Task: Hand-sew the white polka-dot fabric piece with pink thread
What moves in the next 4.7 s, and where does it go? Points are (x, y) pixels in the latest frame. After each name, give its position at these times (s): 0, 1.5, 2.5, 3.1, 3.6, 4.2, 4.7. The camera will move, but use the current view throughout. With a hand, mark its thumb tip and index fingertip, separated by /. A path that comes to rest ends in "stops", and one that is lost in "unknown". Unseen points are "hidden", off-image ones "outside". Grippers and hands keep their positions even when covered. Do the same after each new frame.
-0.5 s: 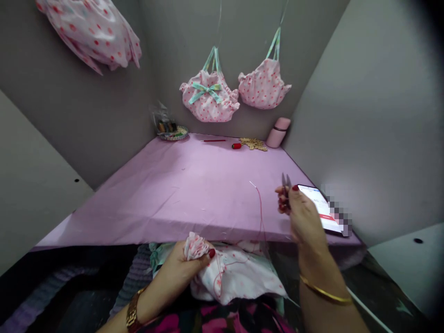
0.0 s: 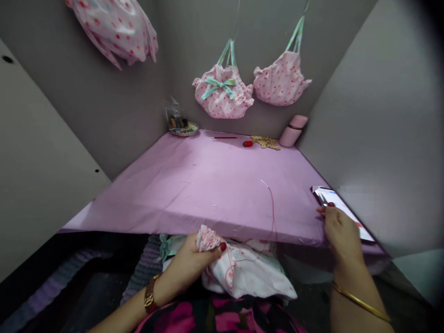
white polka-dot fabric piece: (237, 267) (228, 269) (232, 273) (233, 275) stops
small metal thread snips: (325, 204) (246, 250) (241, 251) (240, 248) (235, 250) stops
left hand: (225, 247)/(222, 252) (231, 246)/(228, 249) (233, 258)/(234, 262) (237, 258)/(239, 266) (234, 263)/(230, 272) stops
right hand: (329, 206)/(318, 211) (252, 256)/(246, 245) (245, 255)/(236, 249) (244, 251)/(237, 244) (239, 252)/(231, 251) stops

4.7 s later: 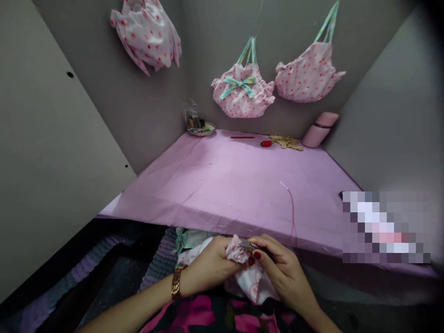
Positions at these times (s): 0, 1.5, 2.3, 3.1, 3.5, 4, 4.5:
white polka-dot fabric piece: (249, 275) (245, 274) (250, 281) (249, 282) (251, 280) (255, 281) (265, 282)
small metal thread snips: (252, 248) (253, 248) (257, 256) (256, 254) (256, 248) (261, 250) (276, 244)
left hand: (253, 263)/(249, 269) (253, 262)/(251, 266) (253, 264)/(259, 266) (257, 265)/(257, 268) (253, 258)/(254, 266) (255, 258)/(255, 267) (261, 263)/(261, 271)
right hand: (254, 249)/(247, 247) (257, 255)/(250, 245) (258, 260)/(251, 246) (262, 259)/(255, 249) (259, 254)/(255, 240) (263, 257)/(259, 242) (283, 254)/(276, 241)

